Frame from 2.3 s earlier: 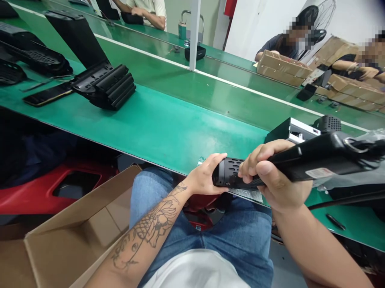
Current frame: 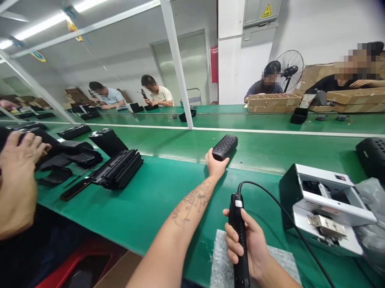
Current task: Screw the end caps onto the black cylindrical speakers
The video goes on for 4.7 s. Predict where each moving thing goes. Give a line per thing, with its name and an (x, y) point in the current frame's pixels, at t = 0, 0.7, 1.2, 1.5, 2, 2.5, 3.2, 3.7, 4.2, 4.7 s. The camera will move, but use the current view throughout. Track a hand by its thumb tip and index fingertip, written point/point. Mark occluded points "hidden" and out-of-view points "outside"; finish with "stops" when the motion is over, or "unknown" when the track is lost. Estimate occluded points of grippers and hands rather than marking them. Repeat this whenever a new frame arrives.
black corded electric screwdriver: (239, 240) (236, 243) (243, 229) (248, 224) (245, 226) stops
black perforated cylindrical speaker: (225, 147) (238, 166) stops
left hand: (226, 159)/(211, 149) (179, 178)/(178, 174) (186, 197)/(188, 192) (236, 213)/(239, 203) (232, 221)/(237, 215) (239, 224)/(237, 214) (237, 224)/(236, 213) (235, 227)/(237, 214) (230, 225)/(236, 213) (228, 225)/(236, 214)
right hand: (238, 210)/(223, 214) (238, 208)/(225, 212) (244, 206)/(236, 205) (251, 201)/(242, 202) (248, 201)/(239, 202) stops

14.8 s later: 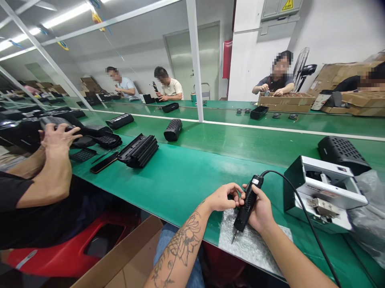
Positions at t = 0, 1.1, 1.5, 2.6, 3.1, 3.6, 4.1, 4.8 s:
black corded electric screwdriver: (248, 204) (248, 205) (248, 205) outside outside hidden outside outside
black perforated cylindrical speaker: (173, 130) (173, 130) (173, 130) (238, 218) (268, 252) (267, 257) (263, 257) (260, 252)
left hand: (235, 207)/(243, 195) (225, 186)/(228, 176) (184, 143)/(171, 137) (214, 231)/(214, 195) (232, 250)/(230, 204) (236, 251)/(234, 214) stops
right hand: (251, 185)/(245, 186) (252, 186)/(246, 187) (252, 187)/(245, 188) outside outside/(383, 197) unknown

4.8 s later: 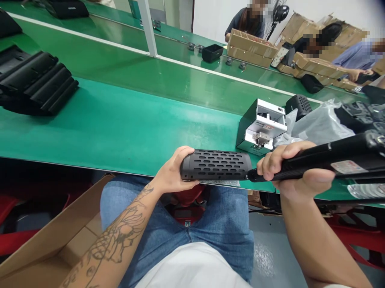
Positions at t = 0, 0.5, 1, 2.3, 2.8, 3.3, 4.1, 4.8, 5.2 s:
black corded electric screwdriver: (313, 160) (311, 120) (328, 152) (282, 158) (309, 122) (301, 165) (216, 152) (287, 148) (311, 122)
black perforated cylindrical speaker: (215, 165) (216, 165) (216, 165) (212, 166) (215, 165) (214, 166) (199, 169) (208, 164) (220, 166)
left hand: (195, 181)/(195, 151) (195, 181)/(195, 152) (196, 181)/(195, 152) (198, 184)/(194, 152) (198, 183)/(194, 152) (199, 184)/(194, 152) (201, 186)/(195, 153) (204, 187)/(188, 160) (229, 216)/(245, 215)
right hand: (324, 178)/(289, 159) (328, 105)/(308, 113) outside/(326, 129) (289, 182)/(253, 158) (320, 111)/(302, 116) unknown

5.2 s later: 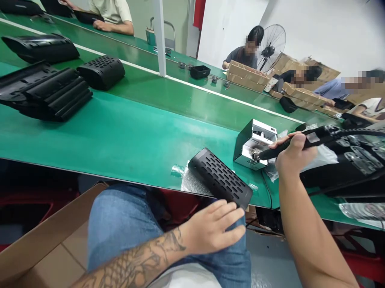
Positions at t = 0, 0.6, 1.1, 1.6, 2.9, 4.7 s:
black corded electric screwdriver: (298, 142) (310, 185) (298, 176) (292, 168) (309, 155) (276, 172)
black perforated cylindrical speaker: (220, 178) (216, 172) (215, 170) (216, 171) (218, 173) (217, 175)
left hand: (227, 230)/(243, 229) (226, 187)/(227, 161) (226, 185)/(227, 160) (225, 185)/(227, 160) (215, 190)/(223, 160) (215, 189)/(223, 161)
right hand: (315, 137)/(289, 138) (367, 202)/(315, 171) (321, 185)/(286, 169) (306, 173)/(280, 163) (343, 143)/(315, 141) (282, 177)/(262, 163)

